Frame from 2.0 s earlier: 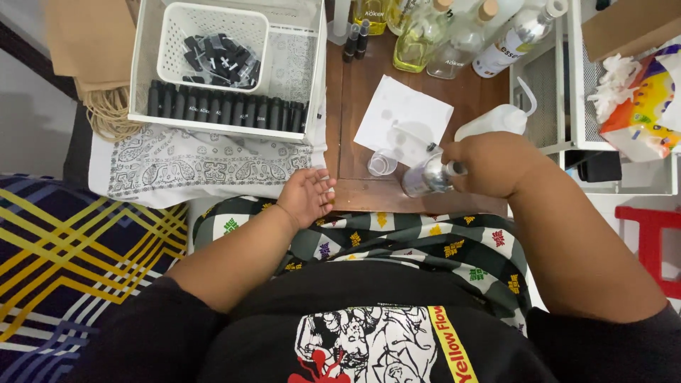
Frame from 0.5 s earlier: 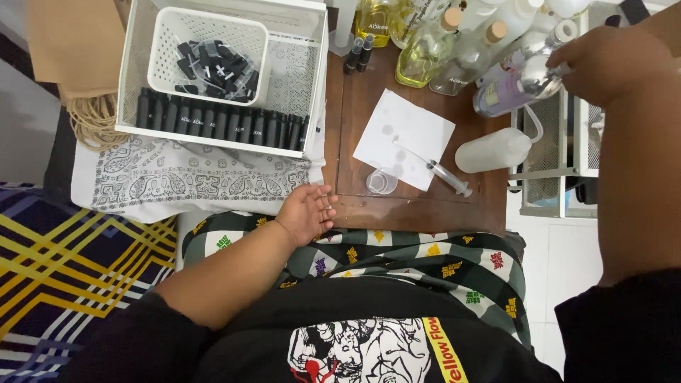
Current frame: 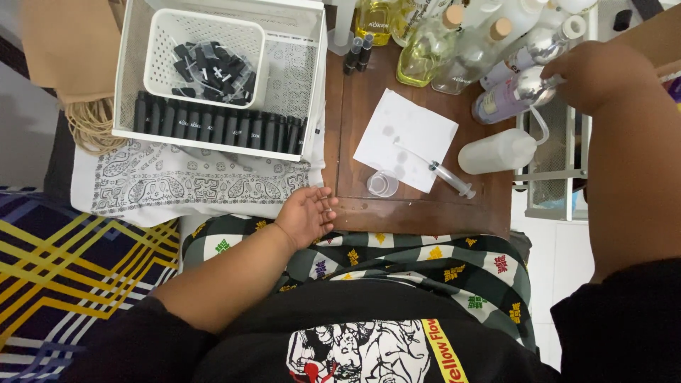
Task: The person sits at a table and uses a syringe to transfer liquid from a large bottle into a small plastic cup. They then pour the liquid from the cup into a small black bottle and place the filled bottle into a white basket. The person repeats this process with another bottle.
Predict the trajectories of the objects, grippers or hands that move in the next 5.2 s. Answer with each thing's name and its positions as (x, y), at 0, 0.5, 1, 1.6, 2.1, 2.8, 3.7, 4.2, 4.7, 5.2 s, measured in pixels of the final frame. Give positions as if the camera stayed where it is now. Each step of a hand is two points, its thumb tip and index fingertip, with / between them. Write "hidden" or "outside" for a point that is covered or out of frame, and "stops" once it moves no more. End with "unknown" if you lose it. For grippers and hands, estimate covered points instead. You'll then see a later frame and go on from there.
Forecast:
white plastic squeeze bottle: (497, 152) (497, 152) (500, 151) (484, 174) (457, 216) (458, 215) (461, 212) stops
left hand: (316, 191)/(329, 192) (315, 191)/(329, 192) (314, 188)/(328, 191) (315, 190)/(325, 193) (310, 199)/(320, 199) (288, 213)/(297, 211) (298, 212)/(297, 213) (312, 204)/(312, 202) (302, 206)/(305, 206) (306, 203)/(312, 205)
right hand: (567, 88)/(548, 77) (564, 87)/(545, 71) (475, 152)/(527, 146) (470, 175)/(500, 155) (459, 207)/(468, 190) (455, 215)/(474, 189) (456, 212)/(475, 190) (462, 210)/(483, 189) (460, 206)/(478, 185) (464, 211)/(478, 190)

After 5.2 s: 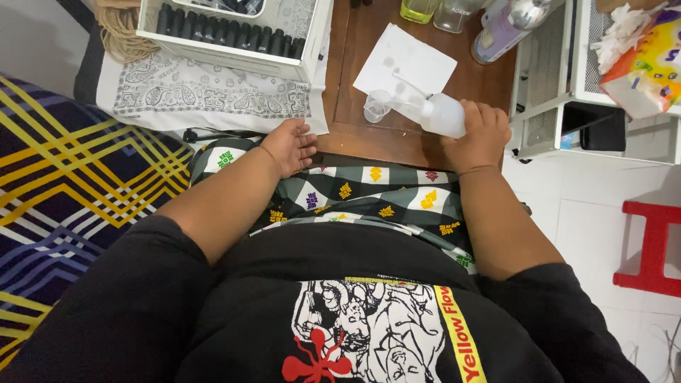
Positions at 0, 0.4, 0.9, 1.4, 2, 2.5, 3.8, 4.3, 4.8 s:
white plastic squeeze bottle: (446, 116) (444, 114) (444, 110) (460, 102) (508, 101) (506, 99) (507, 92) stops
small clear plastic measuring cup: (377, 107) (377, 107) (377, 107) (377, 107) (377, 107) (377, 107) (397, 107) (393, 114) (389, 114)
left hand: (303, 122)/(309, 129) (308, 123)/(313, 131) (311, 123)/(316, 130) (313, 124)/(318, 131) (330, 131)/(327, 128) (330, 128)/(328, 125) (310, 119)/(321, 120) (312, 121)/(322, 122) (314, 123)/(323, 124)
right hand: (449, 130)/(462, 103) (445, 131)/(462, 98) (448, 123)/(462, 93) (451, 121)/(476, 95) (484, 106)/(535, 98) (491, 99)/(538, 98) (388, 120)/(405, 91) (382, 129)/(400, 99) (440, 127)/(457, 112)

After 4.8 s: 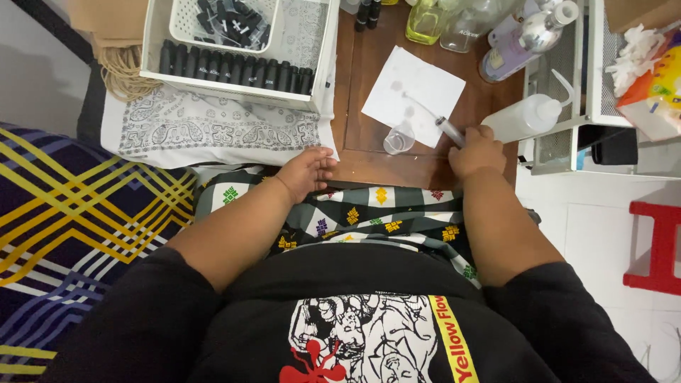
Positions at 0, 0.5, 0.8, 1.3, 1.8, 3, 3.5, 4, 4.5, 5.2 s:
small clear plastic measuring cup: (399, 139) (399, 139) (396, 144) (393, 147) (371, 142) stops
clear plastic syringe: (452, 132) (481, 133) (471, 148) (426, 131) (395, 128) (394, 117) (394, 117) (392, 118) (398, 122) (402, 129)
left hand: (323, 154)/(331, 153) (372, 170)/(363, 147) (396, 165)/(382, 128) (395, 167)/(395, 135) (374, 160)/(369, 131) stops
right hand: (450, 151)/(467, 134) (479, 144)/(494, 130) (467, 158)/(483, 146) (422, 135)/(427, 120) (390, 140)/(389, 123) (385, 126)/(391, 110) (389, 126)/(391, 113) (384, 126)/(387, 109) (390, 135)/(391, 118) (392, 138)/(393, 118)

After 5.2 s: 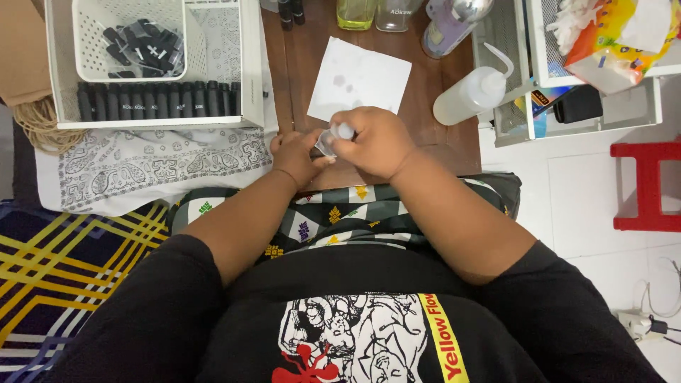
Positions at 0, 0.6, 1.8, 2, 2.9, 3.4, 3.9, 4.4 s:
clear plastic syringe: (340, 132) (350, 127) (338, 125) (351, 121) (346, 116) (349, 126) (341, 120) (344, 131)
right hand: (334, 142)/(332, 120) (340, 137)/(341, 119) (331, 133)/(334, 117) (337, 132)/(341, 122) (340, 121)/(343, 108) (337, 137)/(337, 122) (332, 125)/(337, 110) (330, 140)/(334, 122)

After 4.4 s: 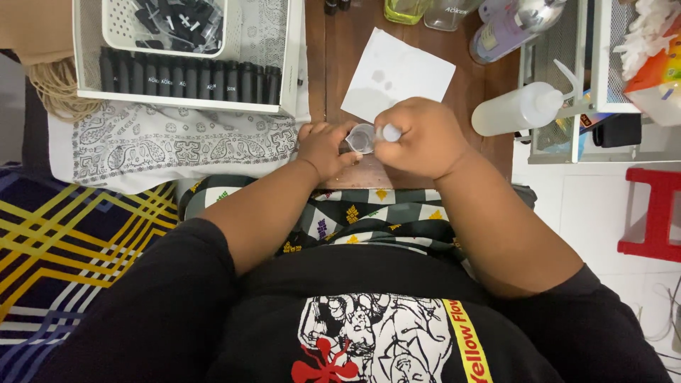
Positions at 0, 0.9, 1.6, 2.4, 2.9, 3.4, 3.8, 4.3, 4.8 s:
clear plastic syringe: (386, 133) (386, 120) (387, 120) (390, 126) (390, 127) (386, 131) (387, 119) (386, 122) (380, 134)
right hand: (371, 141)/(377, 123) (376, 126)/(380, 111) (372, 126)/(381, 112) (377, 142)/(379, 124) (375, 139)/(379, 125) (374, 149)/(377, 127) (374, 127)/(376, 112) (369, 132)/(373, 122) (370, 143)/(368, 132)

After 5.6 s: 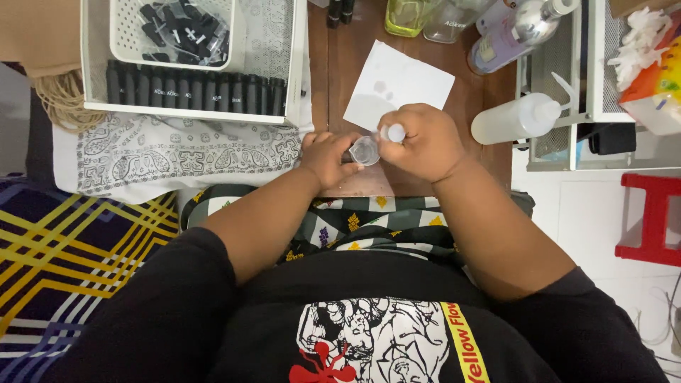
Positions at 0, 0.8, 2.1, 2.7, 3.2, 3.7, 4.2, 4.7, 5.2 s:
clear plastic syringe: (390, 133) (401, 124) (386, 143) (397, 131) (391, 144) (393, 141) (395, 132) (397, 131) (392, 137)
right hand: (377, 138)/(383, 131) (387, 129)/(393, 120) (373, 154)/(376, 141) (384, 137)/(389, 128) (379, 158)/(380, 144) (382, 153)/(382, 145) (382, 135)/(383, 133) (384, 138)/(388, 134) (377, 150)/(379, 144)

